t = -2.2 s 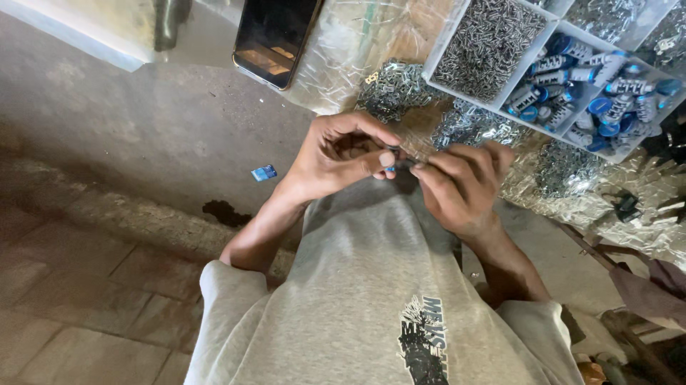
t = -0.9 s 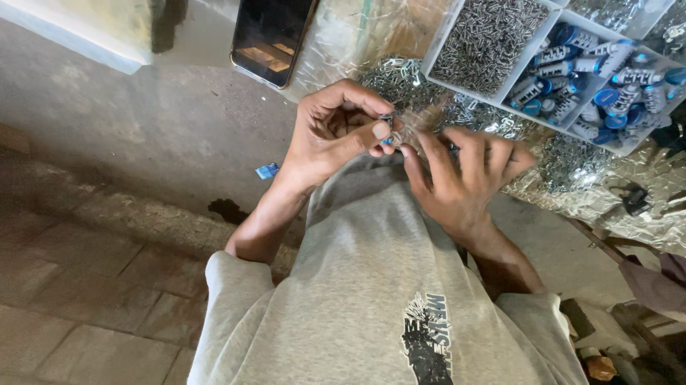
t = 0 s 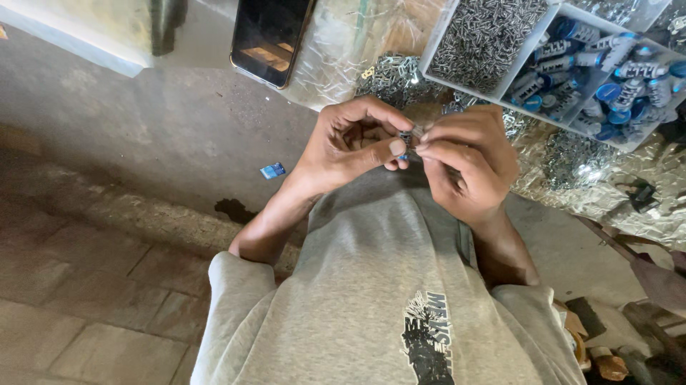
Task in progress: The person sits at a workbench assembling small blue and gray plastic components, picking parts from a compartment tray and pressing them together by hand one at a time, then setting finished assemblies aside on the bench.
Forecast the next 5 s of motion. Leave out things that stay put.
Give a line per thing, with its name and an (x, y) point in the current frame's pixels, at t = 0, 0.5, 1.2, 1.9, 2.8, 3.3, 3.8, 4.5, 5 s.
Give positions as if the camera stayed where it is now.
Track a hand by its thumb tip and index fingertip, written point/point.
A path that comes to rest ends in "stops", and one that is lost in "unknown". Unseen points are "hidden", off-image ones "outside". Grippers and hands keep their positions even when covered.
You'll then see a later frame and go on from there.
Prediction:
gray lock cylinder with blue cap: (404, 147) (405, 148) (403, 154) (397, 149) (419, 145) (434, 152) (468, 171) (506, 199) hidden
key with black head: (640, 194) (640, 194) (640, 194) (640, 194) (640, 194) (640, 194) (526, 201) (542, 227) hidden
left hand: (398, 147)/(406, 124) (400, 151)/(407, 132) (398, 150)/(406, 134) (394, 145)/(401, 125) (411, 144)/(421, 123) (431, 154)/(439, 130) (463, 186)/(477, 164) (449, 184)/(452, 151) (518, 117)/(528, 99)
right hand: (423, 142)/(429, 149) (405, 164)/(418, 166) (409, 153)/(444, 165) (405, 148)/(430, 154) (412, 168)/(422, 142) (641, 206)/(667, 199) (525, 203)/(525, 179) (617, 254)/(511, 222) outside

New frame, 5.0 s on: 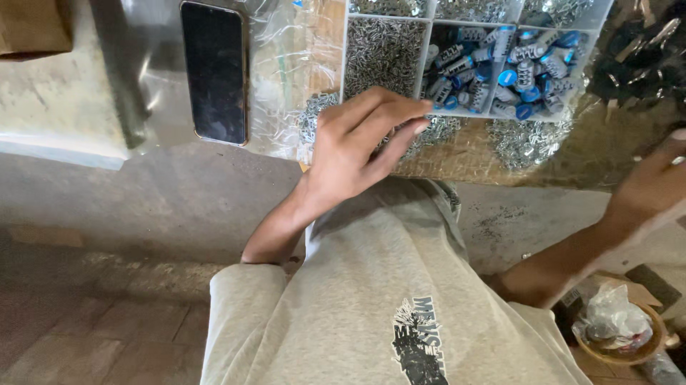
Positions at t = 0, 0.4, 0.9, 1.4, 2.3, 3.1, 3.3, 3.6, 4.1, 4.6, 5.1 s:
gray lock cylinder with blue cap: hidden hidden (340, 59) (355, 86) (386, 100) (384, 102) (385, 101) (384, 102) (377, 101) (370, 101) (375, 106)
left hand: (424, 123)/(423, 107) (429, 73)/(434, 76) (327, 60)/(328, 39) (348, 92)/(346, 65) (379, 104)/(380, 78) (375, 109)/(376, 80) (379, 106)/(377, 82) (373, 110)/(371, 84) (369, 110)/(367, 81) (361, 108)/(357, 85) (368, 118)/(364, 95)
right hand: (674, 150)/(679, 150) (633, 151)/(662, 137) (382, 122)/(413, 94) (401, 60)/(422, 59) (401, 74)/(415, 83) (398, 89)/(406, 92) (389, 88)/(406, 93) (398, 83)/(414, 90) (387, 92)/(396, 96) (394, 85)/(410, 95) (380, 98)/(394, 101)

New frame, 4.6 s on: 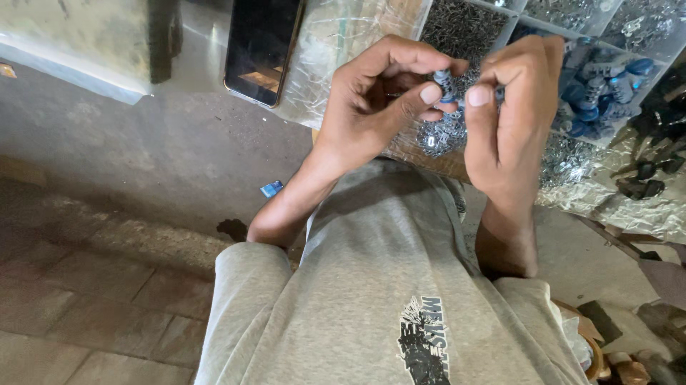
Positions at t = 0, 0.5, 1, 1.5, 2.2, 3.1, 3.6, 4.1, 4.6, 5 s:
gray lock cylinder with blue cap: (444, 86) (445, 92) (416, 67) (442, 79) (448, 85) (452, 93) (450, 92) (458, 83) (427, 121) (445, 157)
key with black head: hidden hidden hidden hidden hidden hidden hidden hidden (629, 193) (613, 198)
left hand: (431, 91)/(435, 65) (434, 103)/(438, 78) (404, 71)/(405, 47) (433, 84)/(436, 57) (436, 92)/(439, 66) (441, 99)/(446, 72) (440, 101)/(445, 82) (436, 84)/(445, 65) (424, 126)/(417, 104) (439, 159)/(438, 137)
right hand: (473, 74)/(485, 89) (455, 84)/(468, 91) (478, 63)/(489, 68) (468, 68)/(493, 79) (489, 53)/(500, 73) (471, 79)/(477, 82) (446, 87)/(470, 90) (601, 124)/(638, 102) (626, 205)/(638, 194) (589, 196)/(596, 189)

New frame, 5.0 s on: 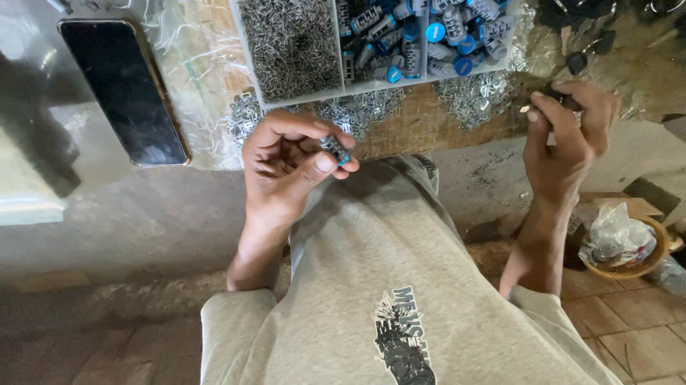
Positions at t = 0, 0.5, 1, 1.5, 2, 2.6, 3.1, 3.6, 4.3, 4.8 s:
gray lock cylinder with blue cap: (336, 151) (373, 158) (386, 171) (400, 173) (396, 174) (391, 176) (393, 171) (388, 171) (380, 173) (383, 187)
key with black head: (555, 102) (543, 91) stops
left hand: (329, 156)/(320, 133) (366, 165)/(364, 142) (379, 178)/(381, 156) (396, 181)/(401, 159) (403, 201)/(413, 186) (386, 174)/(394, 157) (389, 172)/(394, 155) (386, 171)/(391, 151) (377, 176)/(379, 155) (380, 198)/(385, 177)
right hand: (535, 107)/(538, 97) (433, 149)/(451, 124) (431, 154)/(430, 160) (399, 170)/(416, 186) (412, 195)/(431, 167) (409, 164)/(417, 164) (394, 176)/(411, 185) (412, 146)/(442, 108) (408, 163)/(412, 160) (384, 197)/(398, 185)

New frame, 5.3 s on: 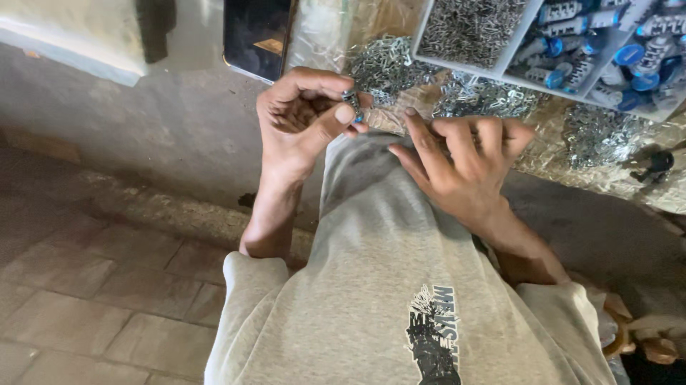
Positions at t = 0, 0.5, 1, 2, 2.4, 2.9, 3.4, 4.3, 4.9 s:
gray lock cylinder with blue cap: (353, 106) (391, 146) (402, 144) (377, 133) (395, 146) (383, 149) (389, 139) (422, 149) (439, 151)
left hand: (350, 111)/(345, 86) (384, 150)/(391, 124) (393, 148)/(402, 124) (376, 138)/(376, 114) (388, 150)/(397, 127) (384, 149)/(388, 129) (387, 142)/(392, 118) (416, 153)/(427, 131) (434, 154)/(445, 129)
right hand: (399, 155)/(418, 120) (408, 143)/(415, 142) (407, 142)/(416, 141) (403, 141)/(417, 118) (407, 150)/(418, 152) (400, 152)/(434, 91) (416, 146)/(418, 135) (438, 139)/(439, 142) (446, 145)/(468, 162)

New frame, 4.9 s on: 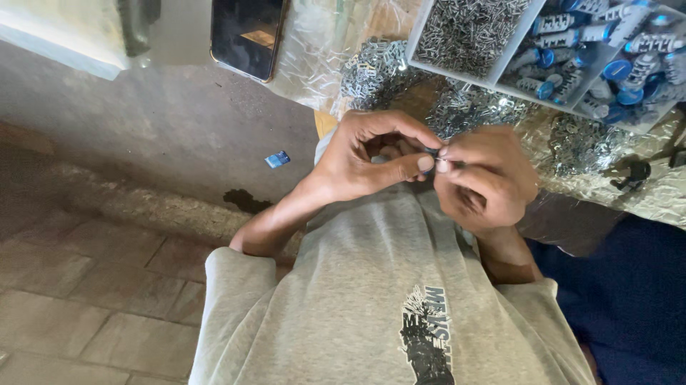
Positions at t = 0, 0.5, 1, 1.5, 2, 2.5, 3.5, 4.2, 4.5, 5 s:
gray lock cylinder with blue cap: (431, 160) (439, 162) (448, 163) (467, 171) (466, 179) hidden hidden hidden hidden hidden
gray lock cylinder with blue cap: hidden hidden hidden hidden hidden hidden (453, 5) (457, 56) (467, 65) (472, 65)
key with black head: (637, 171) (637, 171) (632, 185) hidden hidden hidden hidden hidden hidden hidden
left hand: (427, 163)/(438, 140) (451, 189)/(461, 172) (446, 177)/(448, 153) (464, 184)/(473, 161) (448, 187)/(455, 161) (489, 123)/(493, 99) (465, 29)/outside (444, 60)/(451, 28) (460, 71)/(470, 38) (458, 74)/(466, 42)
right hand: (438, 155)/(459, 173) (467, 201)/(482, 199) (620, 184)/(651, 187) (493, 165)/(485, 159) (536, 236)/(481, 198) (672, 173)/outside (442, 100)/(490, 66) (496, 37)/(515, 39) (469, 64)/(493, 58) (478, 64)/(503, 61)

